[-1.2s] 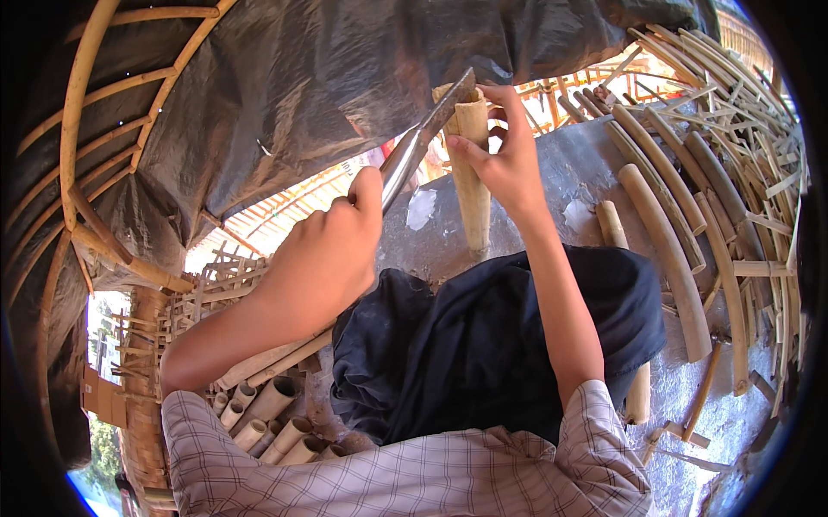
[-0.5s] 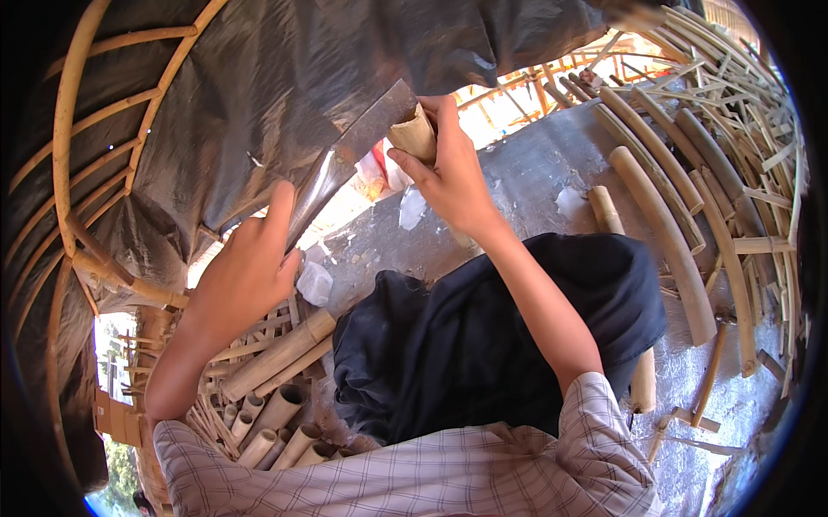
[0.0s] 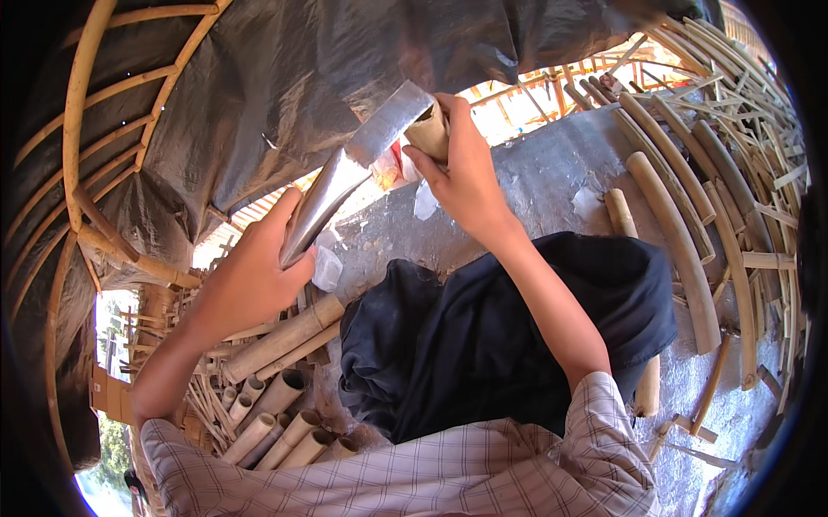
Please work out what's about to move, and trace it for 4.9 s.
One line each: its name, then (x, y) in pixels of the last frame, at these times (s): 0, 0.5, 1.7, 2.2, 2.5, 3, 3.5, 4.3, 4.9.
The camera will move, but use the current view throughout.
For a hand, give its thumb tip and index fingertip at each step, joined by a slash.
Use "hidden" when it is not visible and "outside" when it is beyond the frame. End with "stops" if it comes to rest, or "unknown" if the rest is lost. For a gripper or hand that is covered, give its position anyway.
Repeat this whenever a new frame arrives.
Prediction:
metal-handled machete: (349, 164) (344, 166) (358, 171) (340, 200) (322, 203) (360, 191) (360, 198) (347, 182) (356, 166)
hollow pale bamboo tube: (446, 174) (458, 159) (473, 160) (457, 173) (445, 176) (431, 191) (422, 193) (412, 195) (434, 177)
left hand: (314, 251)/(304, 193) (302, 250)/(293, 221) (314, 255)/(304, 211) (303, 281)/(283, 242) (299, 281)/(279, 260) (331, 272)/(309, 235) (335, 281)/(316, 241) (318, 264)/(308, 212) (317, 236)/(319, 195)
right hand: (410, 149)/(433, 104) (431, 136)/(453, 90) (453, 134)/(458, 104) (438, 156)/(433, 128) (432, 155)/(424, 132) (424, 151)/(426, 126) (416, 145)/(431, 128) (402, 150)/(398, 114) (419, 143)/(412, 77)

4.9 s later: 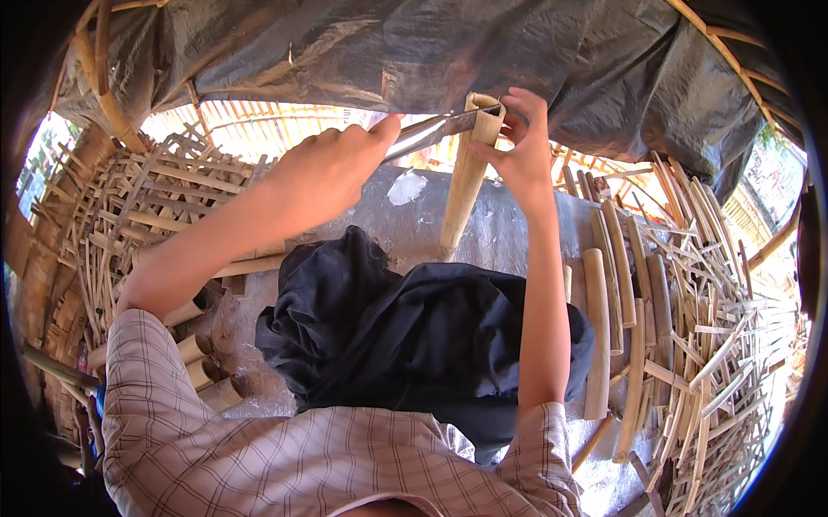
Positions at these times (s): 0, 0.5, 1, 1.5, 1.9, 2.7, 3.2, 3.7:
metal-handled machete: (430, 132) (419, 135) (453, 151) (414, 173) (424, 169) (452, 193) (426, 194) (422, 179)
hollow pale bamboo tube: (467, 178) (471, 170) (499, 182) (458, 174) (451, 157) (496, 178) (480, 182) (490, 198)
left hand: (351, 167)/(377, 133) (390, 162)/(425, 155) (392, 176)/(434, 184) (372, 218)/(408, 220) (394, 218)/(415, 218) (414, 246)/(435, 247) (383, 248)/(409, 249) (379, 218)/(398, 219)
right hand: (474, 146)/(505, 97) (457, 149)/(477, 124) (588, 346)/(606, 338) (539, 392)/(553, 388) (553, 395)/(564, 388) (528, 396)/(545, 388) (512, 422)/(543, 403) (485, 502)/(491, 494)

